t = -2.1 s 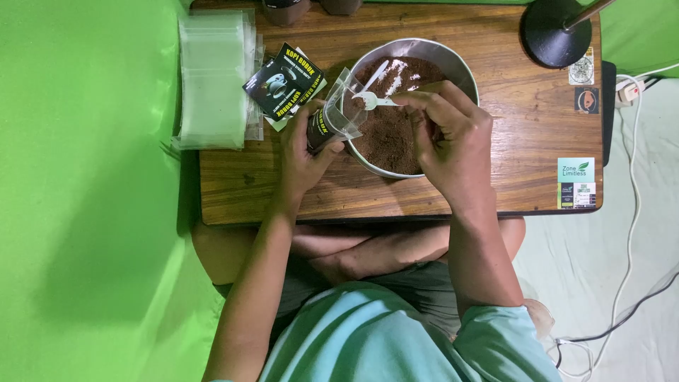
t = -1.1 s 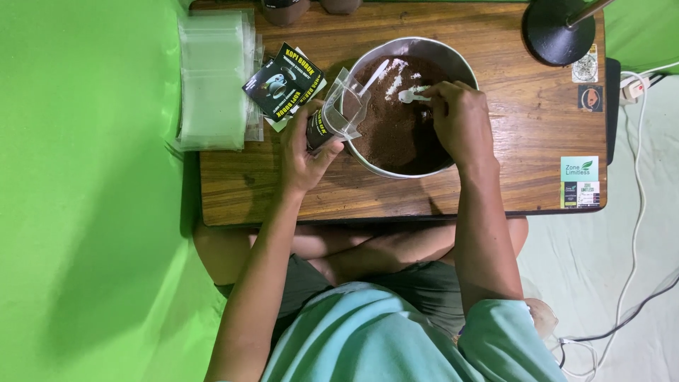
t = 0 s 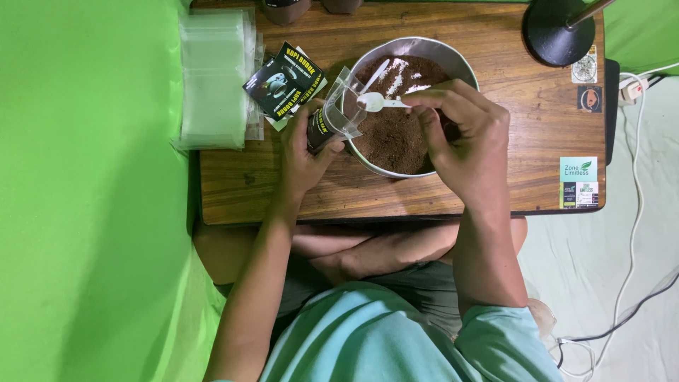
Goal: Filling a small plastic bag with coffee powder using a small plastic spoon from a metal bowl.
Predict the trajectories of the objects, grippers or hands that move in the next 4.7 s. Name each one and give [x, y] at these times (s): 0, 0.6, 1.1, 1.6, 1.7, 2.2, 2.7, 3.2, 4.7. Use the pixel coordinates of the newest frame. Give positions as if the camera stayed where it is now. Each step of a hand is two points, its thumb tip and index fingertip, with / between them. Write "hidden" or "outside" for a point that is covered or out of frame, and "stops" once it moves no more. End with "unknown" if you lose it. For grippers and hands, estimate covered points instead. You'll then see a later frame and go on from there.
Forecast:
small white plastic spoon: [388, 103] [416, 87] [413, 88] [401, 94] [389, 96] [385, 100] [415, 72] [405, 102] [413, 74]
right hand: [427, 106]/[407, 101] [439, 88]/[429, 78] [439, 95]/[423, 83] [432, 98]/[420, 91] [423, 102]/[404, 91] [424, 104]/[404, 99] [446, 83]/[431, 75] [425, 105]/[410, 96] [440, 86]/[434, 72]

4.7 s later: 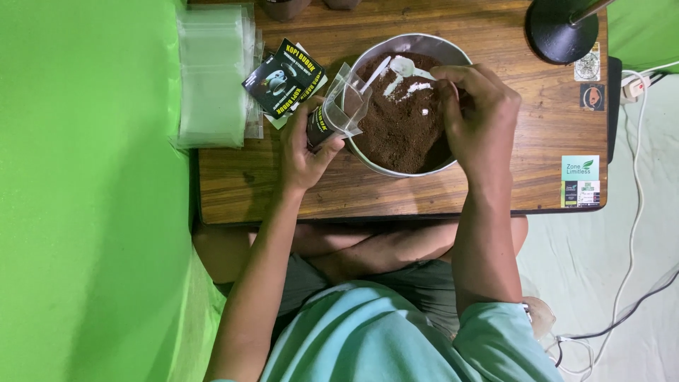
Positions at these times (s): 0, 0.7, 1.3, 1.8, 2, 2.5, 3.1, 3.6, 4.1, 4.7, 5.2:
small white plastic spoon: [417, 72] [420, 86] [384, 102] [382, 96] [364, 108] [340, 115] [309, 125] hidden hidden hidden hidden
clear plastic coffee pouch with black label: [334, 110] [336, 111] [337, 111] [337, 112] [336, 118] [310, 124] [322, 128] [319, 135] [318, 133] [324, 133] [324, 135]
left hand: [342, 140]/[328, 101] [349, 140]/[329, 101] [347, 140]/[327, 101] [350, 141]/[329, 99] [354, 147]/[331, 102] [332, 140]/[318, 100] [342, 148]/[329, 103] [347, 151]/[325, 111] [343, 135]/[321, 102] stops
right hand: [444, 85]/[438, 70] [447, 93]/[432, 85] [418, 106]/[403, 103] [424, 107]/[400, 98] [398, 106]/[389, 107] [342, 98]/[310, 97] [335, 88]/[324, 104] [349, 109]/[352, 116] [360, 107]/[372, 124] [347, 104]/[318, 121] [371, 115]/[373, 123]

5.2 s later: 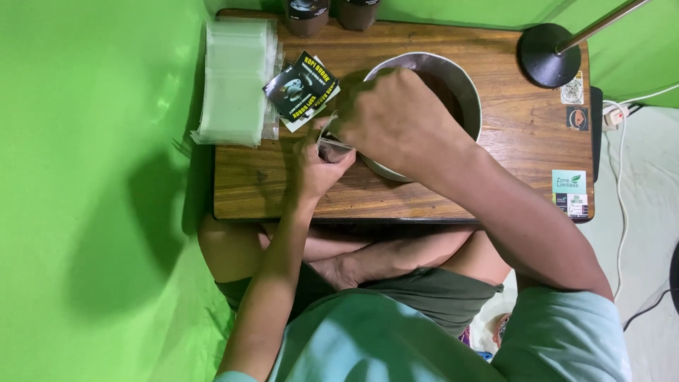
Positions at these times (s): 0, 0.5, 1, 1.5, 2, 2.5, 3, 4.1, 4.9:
small white plastic spoon: hidden hidden hidden hidden [343, 143] [345, 143] hidden [339, 123] [343, 136]
clear plastic coffee pouch with black label: [333, 145] [334, 148] [335, 147] [336, 146] [339, 143] [337, 141] [335, 145] [337, 131] [330, 132]
left hand: [354, 148]/[336, 122] [355, 151]/[338, 122] [357, 149]/[339, 119] [358, 148]/[340, 123] [360, 147]/[342, 125] [354, 149]/[342, 123] [357, 146]/[338, 125] [359, 140]/[324, 112] [353, 140]/[317, 103]
right hand: [380, 125]/[381, 132] [353, 121]/[362, 128] [372, 123]/[379, 132] [373, 117]/[374, 123] [355, 113]/[342, 124] [388, 113]/[394, 127] [361, 111]/[367, 118] [396, 102]/[362, 103] [375, 101]/[375, 111]

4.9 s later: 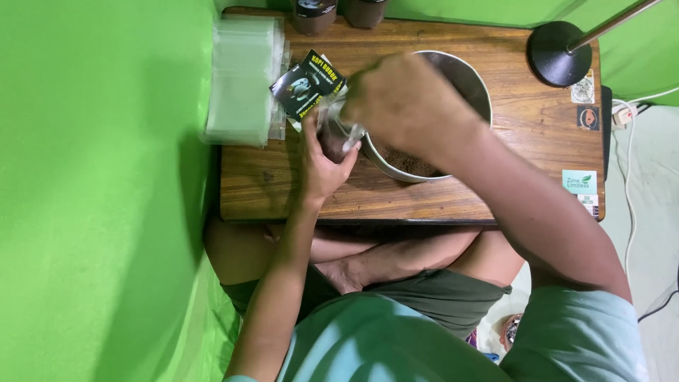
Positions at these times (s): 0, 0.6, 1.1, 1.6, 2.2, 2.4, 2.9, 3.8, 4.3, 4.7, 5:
small white plastic spoon: [351, 137] [352, 121] [351, 128] [356, 122] [356, 125] [356, 132] [352, 124] [351, 121] [351, 120] [349, 118] [351, 124]
left hand: [359, 142]/[325, 105] [362, 144]/[339, 113] [361, 145]/[341, 111] [361, 148]/[340, 116] [364, 146]/[341, 116] [367, 148]/[346, 115] [366, 148]/[342, 117] [359, 149]/[343, 109] [359, 151]/[338, 115] stops
right hand: [383, 102]/[383, 112] [386, 89]/[391, 100] [379, 99]/[374, 102] [384, 102]/[380, 102] [401, 104]/[386, 107] [389, 107]/[389, 113] [395, 105]/[387, 106] [390, 100]/[393, 111] [372, 100]/[359, 100] [406, 97]/[400, 103] [386, 90]/[386, 99]

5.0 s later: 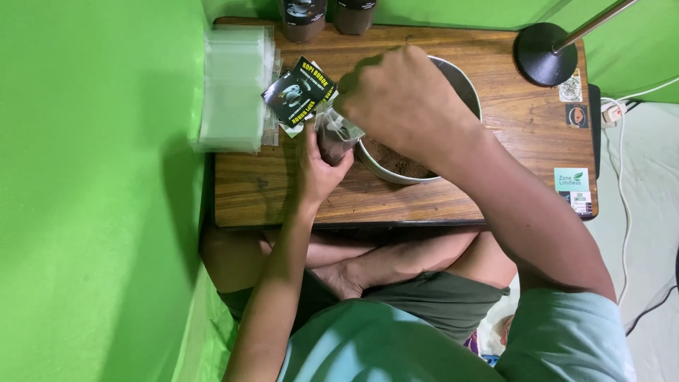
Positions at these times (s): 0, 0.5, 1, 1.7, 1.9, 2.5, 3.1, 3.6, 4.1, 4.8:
small white plastic spoon: [343, 127] [342, 141] [338, 121] [340, 130] [347, 132] [341, 133] [344, 136] [347, 136] [337, 127] [423, 116]
right hand: [375, 93]/[376, 101] [372, 106]/[365, 110] [361, 76]/[366, 90] [387, 98]/[391, 112] [376, 100]/[366, 113] [379, 110]/[379, 117] [386, 116]/[384, 124] [397, 109]/[406, 118] [386, 104]/[377, 107] [443, 121]/[437, 114]

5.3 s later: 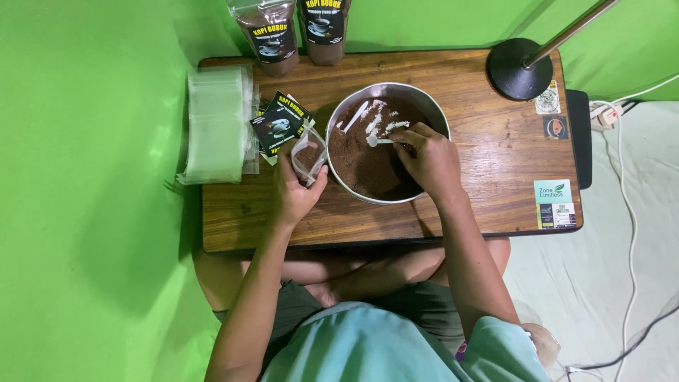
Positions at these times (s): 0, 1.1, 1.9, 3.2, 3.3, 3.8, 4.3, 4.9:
small white plastic spoon: [385, 141] [386, 133] [364, 147] [349, 154] [364, 147] [386, 147] [391, 138] [356, 150]
clear plastic coffee pouch with black label: [308, 157] [313, 155] [320, 157] stops
left hand: [329, 168]/[307, 145] [331, 182]/[314, 147] stops
right hand: [398, 148]/[394, 141] [399, 139]/[392, 134] [386, 152]/[381, 146] [379, 161]/[368, 159] [392, 151]/[381, 151] [400, 153]/[394, 149] [407, 147]/[407, 137] [382, 156]/[372, 155]

